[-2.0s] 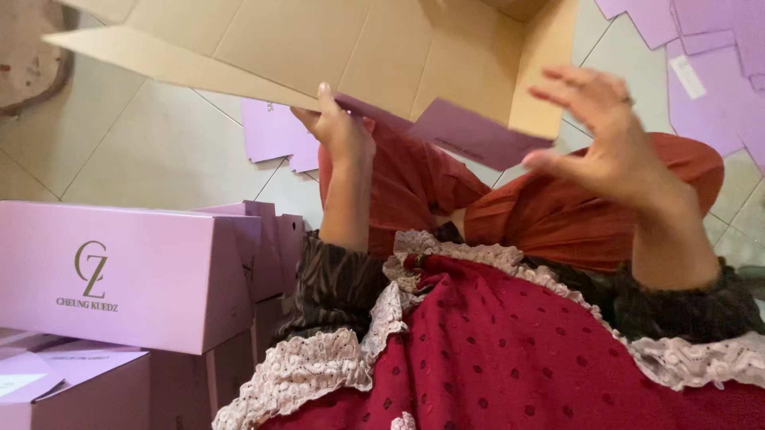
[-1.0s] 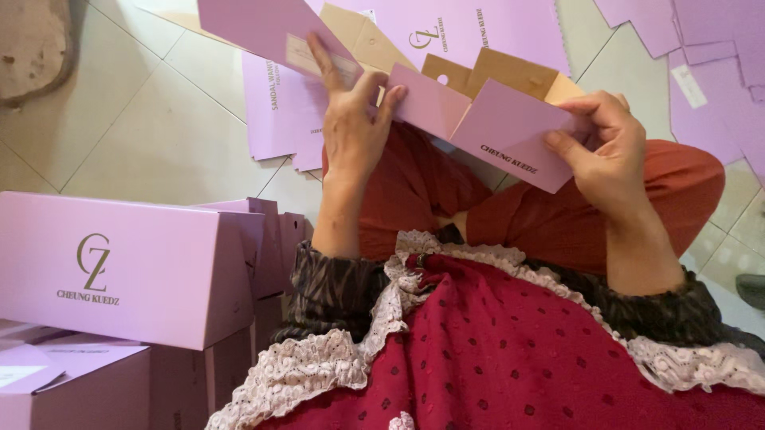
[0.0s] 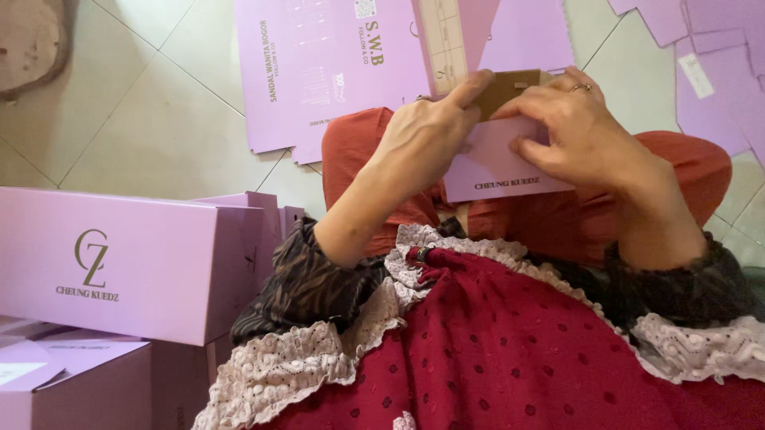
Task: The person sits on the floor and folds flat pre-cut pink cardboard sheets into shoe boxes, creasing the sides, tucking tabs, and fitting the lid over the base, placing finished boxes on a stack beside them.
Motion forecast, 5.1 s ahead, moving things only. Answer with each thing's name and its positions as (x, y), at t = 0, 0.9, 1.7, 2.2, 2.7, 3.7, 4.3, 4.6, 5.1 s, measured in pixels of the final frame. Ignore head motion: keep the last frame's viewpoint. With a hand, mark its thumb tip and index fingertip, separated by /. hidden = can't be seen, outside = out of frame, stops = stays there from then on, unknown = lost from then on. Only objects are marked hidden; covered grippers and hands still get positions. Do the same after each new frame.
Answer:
pink cardboard shoe box with hinged lid: (496, 107) (510, 123) (507, 135) (507, 139) (499, 140) (506, 140) (505, 136) (506, 135) (503, 115)
left hand: (464, 134)/(468, 123) (473, 165)/(459, 124) (469, 161)/(455, 115) (475, 165)/(475, 123) (474, 170)/(463, 148) (480, 165)/(468, 149) (466, 145)/(476, 124) (463, 129)/(477, 104) (475, 138)/(483, 133)
right hand: (515, 145)/(501, 118) (494, 138)/(486, 136) (482, 108)/(474, 123) (488, 121)/(477, 131) (478, 129)/(480, 139) (488, 139)/(480, 141) (503, 162)/(488, 128) (508, 156)/(497, 124) (509, 148)/(494, 123)

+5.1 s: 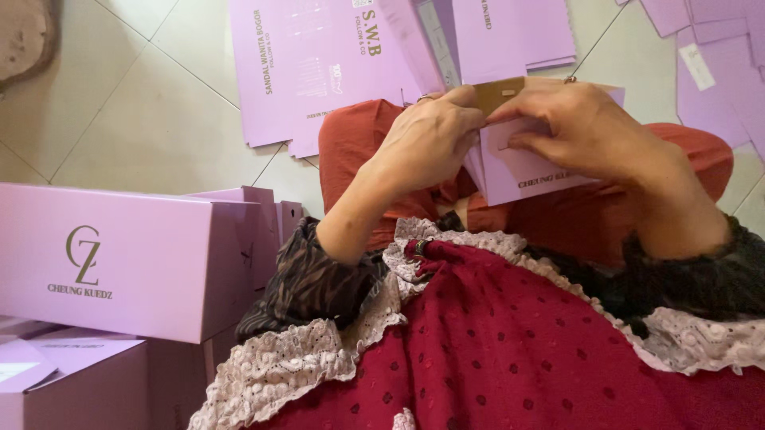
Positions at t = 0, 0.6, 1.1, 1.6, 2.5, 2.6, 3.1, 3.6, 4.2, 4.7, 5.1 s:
pink cardboard shoe box with hinged lid: (502, 107) (330, 93) (357, 106) (362, 111) (370, 108) stops
left hand: (473, 130)/(481, 125) (448, 142)/(453, 147) (452, 136)/(448, 141) (460, 126)/(456, 129) (477, 102)/(466, 105) (478, 102)/(468, 105) (477, 102)/(471, 106) (477, 104)/(472, 102) (475, 100)/(470, 95) (474, 101)/(472, 95) (476, 106)/(472, 101)
right hand: (508, 140)/(493, 115) (470, 129)/(463, 126) (487, 131)/(494, 118) (500, 110)/(506, 111) (488, 109)/(495, 113) (489, 108)/(496, 111) (493, 109)/(498, 111) (491, 114)/(496, 112) (493, 111)/(499, 109) (493, 112)/(499, 109) (492, 117)/(499, 115)

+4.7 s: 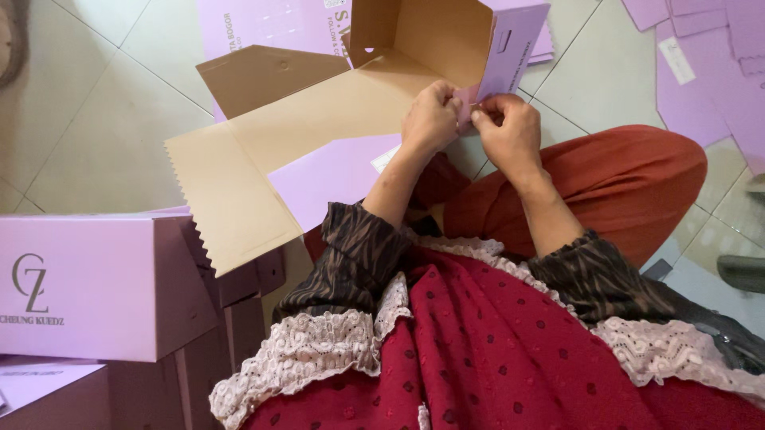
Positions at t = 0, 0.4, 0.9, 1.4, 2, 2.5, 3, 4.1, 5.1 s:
pink cardboard shoe box with hinged lid: (359, 110) (357, 108) (359, 110) (352, 106) (353, 105) (337, 96) (474, 70) (489, 101) (498, 106)
left hand: (457, 100)/(455, 94) (459, 104)/(455, 100) (464, 100)/(464, 98) (466, 111)/(466, 106) (467, 134)/(466, 119) (459, 135)/(446, 111) (458, 79)/(457, 72) (394, 178)/(405, 157) (402, 194)/(416, 164)
right hand: (476, 111)/(482, 107) (475, 116)/(482, 113) (479, 114)/(481, 112) (471, 127)/(473, 122) (473, 143)/(477, 131) (467, 126)/(468, 118) (451, 111)/(466, 107) (422, 158)/(411, 156) (438, 171)/(426, 171)

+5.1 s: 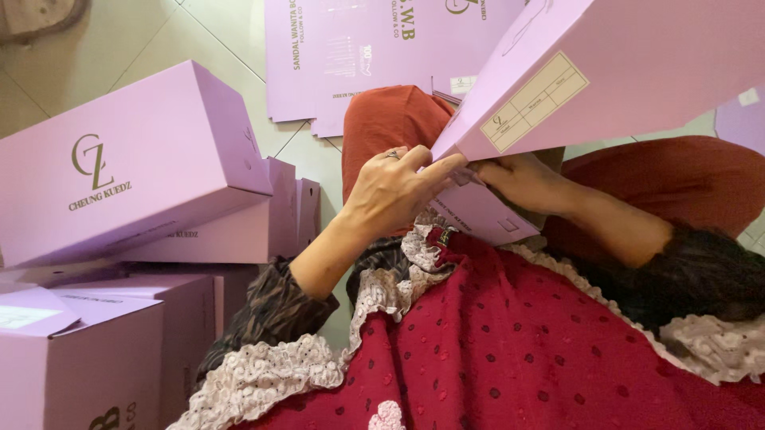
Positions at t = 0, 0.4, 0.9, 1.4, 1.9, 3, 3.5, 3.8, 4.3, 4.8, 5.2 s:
pink cardboard shoe box with hinged lid: (550, 107) (548, 109) (550, 107) (544, 106) (533, 100) (501, 88) (433, 87) (442, 102) (445, 106) (510, 96) (528, 83)
left hand: (439, 184)/(459, 155) (445, 179)/(448, 156) (443, 171)/(450, 157) (448, 163)/(440, 142) (445, 142)/(447, 117) (434, 124)/(439, 105) (338, 100)/(337, 96) (326, 102)/(333, 97) (279, 84)/(207, 11) outside (549, 169)/(563, 109)
right hand: (475, 166)/(462, 165) (477, 172)/(464, 167) (475, 156)/(462, 155) (469, 160)/(465, 145) (465, 145)/(456, 138) (472, 157)/(475, 124) (687, 54)/(649, 58) (623, 91)/(567, 84) (574, 105)/(532, 107) (637, 102)/(591, 93) (609, 111)/(599, 106)

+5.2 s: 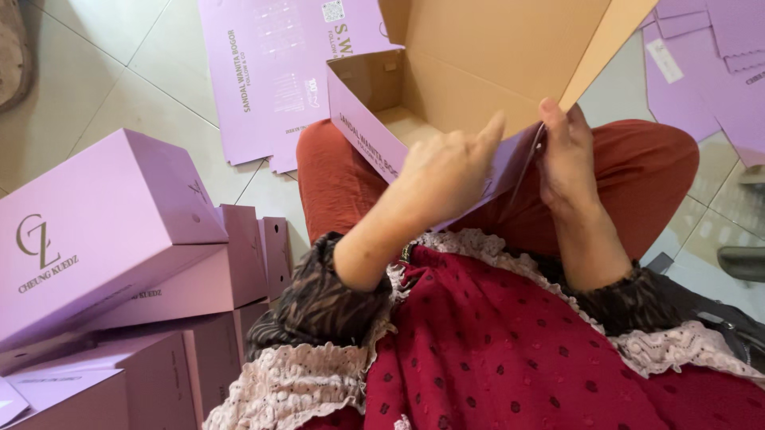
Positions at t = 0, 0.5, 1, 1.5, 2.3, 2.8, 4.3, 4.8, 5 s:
pink cardboard shoe box with hinged lid: (472, 90) (461, 99) (463, 97) (453, 104) (501, 107) (502, 108) (434, 71) (436, 53) (467, 60)
left hand: (501, 169)/(503, 111) (445, 156)/(463, 130) (438, 152)/(456, 127) (425, 169)/(446, 140) (491, 172)/(469, 133) (502, 143)/(468, 115) (485, 125)/(488, 75) (482, 93)/(480, 84) (486, 110)/(478, 114)
right hand: (550, 105)/(542, 100) (498, 164)/(579, 65) (505, 192)/(559, 96) (528, 160)/(527, 144) (497, 194)/(525, 188) (539, 153)/(571, 172) (492, 87)/(479, 70) (467, 118)/(467, 113) (456, 128)/(455, 131)

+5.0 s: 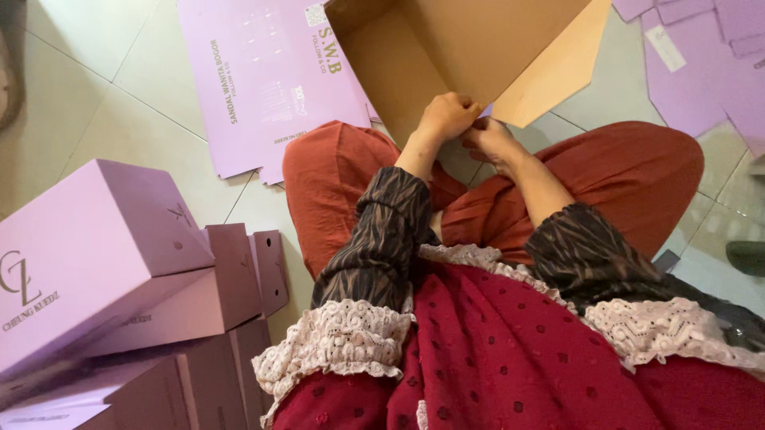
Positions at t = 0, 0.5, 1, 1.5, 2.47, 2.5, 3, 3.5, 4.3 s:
pink cardboard shoe box with hinged lid: (460, 54) (454, 67) (454, 76) (459, 74) (466, 78) (466, 77) (460, 73) (458, 72) (473, 71)
left hand: (482, 104)/(474, 108) (474, 108)/(467, 112) (471, 115)/(464, 118) (474, 117)/(469, 117) (478, 128)/(474, 126) (477, 129)/(473, 128) (467, 132)/(468, 131) (468, 132)/(468, 128) (473, 140)/(468, 133)
right hand: (452, 125)/(451, 127) (468, 123)/(462, 131) (476, 127)/(469, 135) (476, 130)/(473, 136) (469, 133)/(471, 134) (470, 133)/(471, 134) (472, 129)/(474, 136) (476, 147)/(466, 130) (480, 140)/(483, 139)

